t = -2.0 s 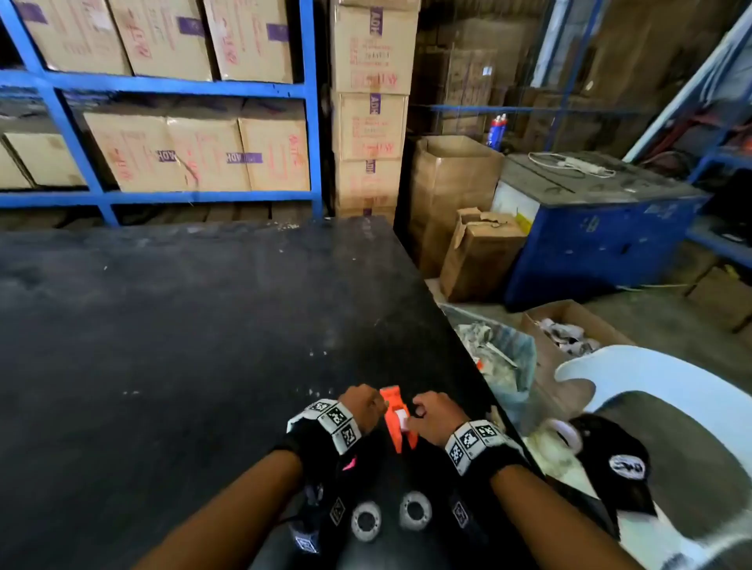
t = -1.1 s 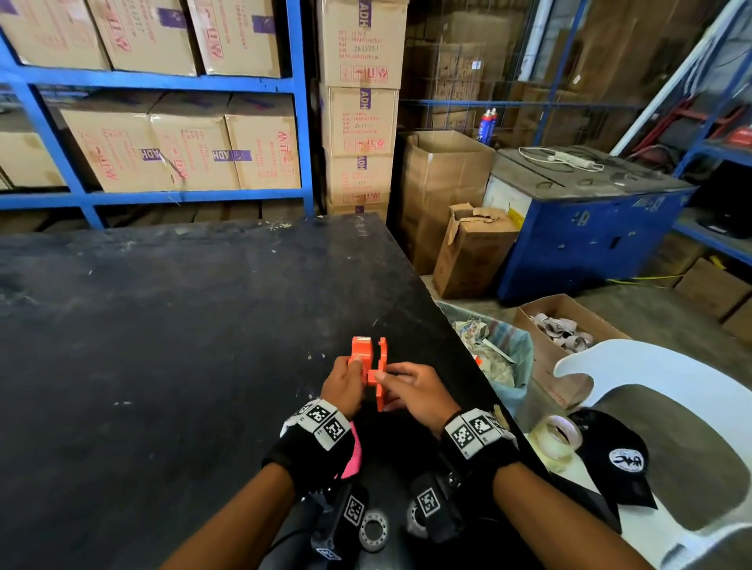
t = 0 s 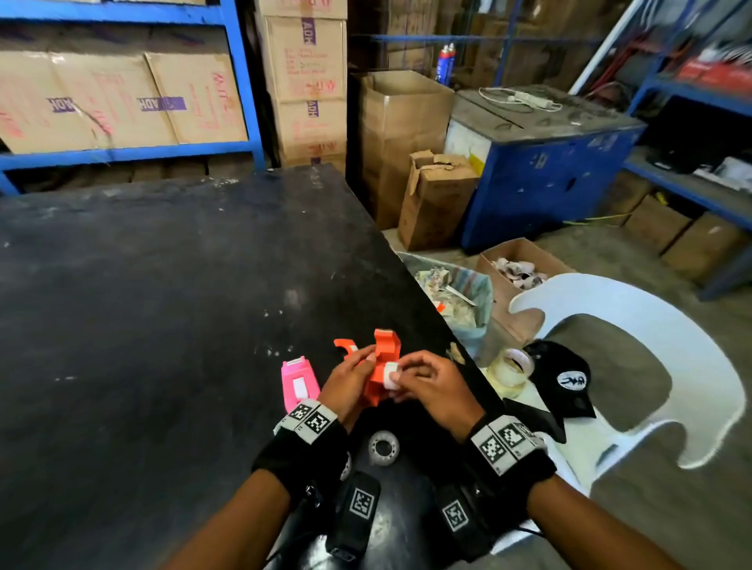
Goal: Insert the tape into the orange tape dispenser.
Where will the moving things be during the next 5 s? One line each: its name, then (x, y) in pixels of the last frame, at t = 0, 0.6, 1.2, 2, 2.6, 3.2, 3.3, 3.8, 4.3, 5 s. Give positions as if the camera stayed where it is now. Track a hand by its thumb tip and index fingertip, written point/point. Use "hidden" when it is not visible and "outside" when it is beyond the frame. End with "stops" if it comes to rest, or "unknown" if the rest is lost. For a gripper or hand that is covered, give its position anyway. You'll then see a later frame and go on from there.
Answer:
orange tape dispenser body: (382, 362) (338, 392) (314, 376) (277, 362) (266, 366) (244, 350) (245, 349) (258, 342) (256, 349) (267, 375)
orange dispenser side cover: (347, 346) (347, 346) (347, 346) (295, 352) (278, 360) (255, 350) (255, 349) (271, 340) (271, 345) (285, 374)
clear tape roll: (383, 447) (378, 443) (326, 384) (288, 368) (279, 374) (261, 361) (262, 360) (275, 360) (271, 366) (277, 375)
left hand: (375, 359)/(382, 350) (334, 385)/(343, 390) (312, 376)/(314, 372) (274, 362)/(289, 357) (264, 362)/(285, 364) (242, 345)/(271, 351) (243, 346)/(265, 348) (257, 345)/(264, 331) (254, 350)/(260, 337) (263, 350)/(282, 343)
right hand: (390, 378)/(394, 369) (374, 455)/(374, 428) (335, 387)/(334, 376) (307, 350)/(299, 342) (294, 363)/(293, 341) (279, 349)/(271, 334) (279, 349)/(270, 332) (267, 354)/(264, 337) (268, 350)/(266, 348) (272, 333)/(279, 338)

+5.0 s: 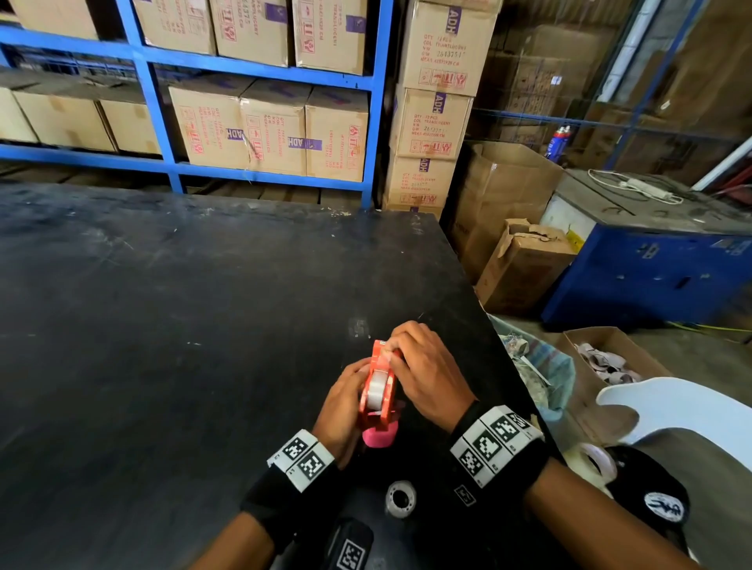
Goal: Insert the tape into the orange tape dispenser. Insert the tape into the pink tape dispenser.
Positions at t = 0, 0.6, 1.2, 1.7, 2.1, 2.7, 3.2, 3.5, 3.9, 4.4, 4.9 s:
orange tape dispenser body: (377, 385) (394, 380) (407, 363) (456, 379) (443, 391) (431, 389) stops
orange dispenser side cover: (390, 390) (398, 384) (404, 371) (455, 410) (444, 425) (441, 409) stops
pink tape dispenser: (380, 433) (380, 433) (380, 433) (380, 433) (380, 433) (379, 408) stops
clear tape roll: (376, 390) (381, 395) (388, 378) (447, 400) (435, 417) hidden hidden hidden (438, 412) stops
clear tape roll: (401, 498) (401, 498) (401, 498) (401, 498) (401, 498) (401, 498) (401, 498) (401, 498) (401, 498) (401, 498) (382, 452)
empty white tape core: (380, 412) (380, 412) (380, 412) (380, 412) (380, 412) (380, 410) (400, 407) (411, 416) (425, 440) (438, 497) (440, 507)
left hand: (371, 364)/(385, 363) (390, 375)/(394, 370) (394, 353)/(399, 358) (440, 382)/(446, 396) (434, 401)/(432, 419) (398, 441)/(379, 412) (390, 437)/(373, 395) (412, 400)/(403, 431) (418, 432)/(425, 452) (386, 447)/(389, 443) (366, 444)/(368, 435)
right hand: (389, 350)/(389, 357) (405, 329)/(403, 336) (431, 340)/(420, 346) (458, 394)/(445, 402) (437, 408)/(431, 412) (383, 415)/(381, 412) (397, 419)/(396, 410) (401, 425)/(399, 414) (416, 446)/(421, 420) (420, 509)/(420, 482) (381, 465)/(385, 420)

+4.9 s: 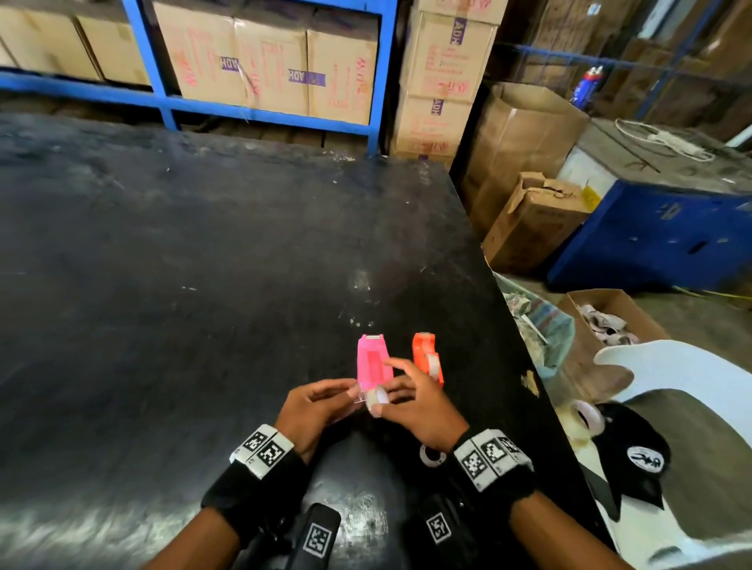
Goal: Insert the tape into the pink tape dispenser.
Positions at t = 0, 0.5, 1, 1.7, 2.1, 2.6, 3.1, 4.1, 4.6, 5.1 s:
clear tape roll: (376, 400) (382, 372) (381, 361) (379, 360) stops
empty white tape core: (481, 441) (481, 441) (481, 441) (481, 441) (481, 441) (481, 441) (481, 441) (481, 441) (481, 441) (395, 426)
empty white tape core: (432, 455) (432, 455) (432, 455) (432, 455) (432, 455) (432, 455) (432, 455) (432, 455) (431, 450) (348, 425)
left hand: (360, 392)/(363, 384) (376, 376)/(377, 366) (379, 361)/(385, 357) (379, 390)/(364, 360) (390, 387)/(378, 374) (386, 387)/(377, 370) (377, 388)/(369, 371) (377, 388)/(374, 344) (441, 442)/(445, 410) (355, 435)/(359, 417)
right hand: (374, 412)/(380, 370) (379, 388)/(387, 343) (368, 371)/(379, 329) (378, 367)/(381, 355) (375, 372)/(377, 370) (375, 369)/(374, 355) (377, 337)/(376, 340) (375, 323)/(382, 332) (469, 411)/(468, 398) (390, 443)/(395, 426)

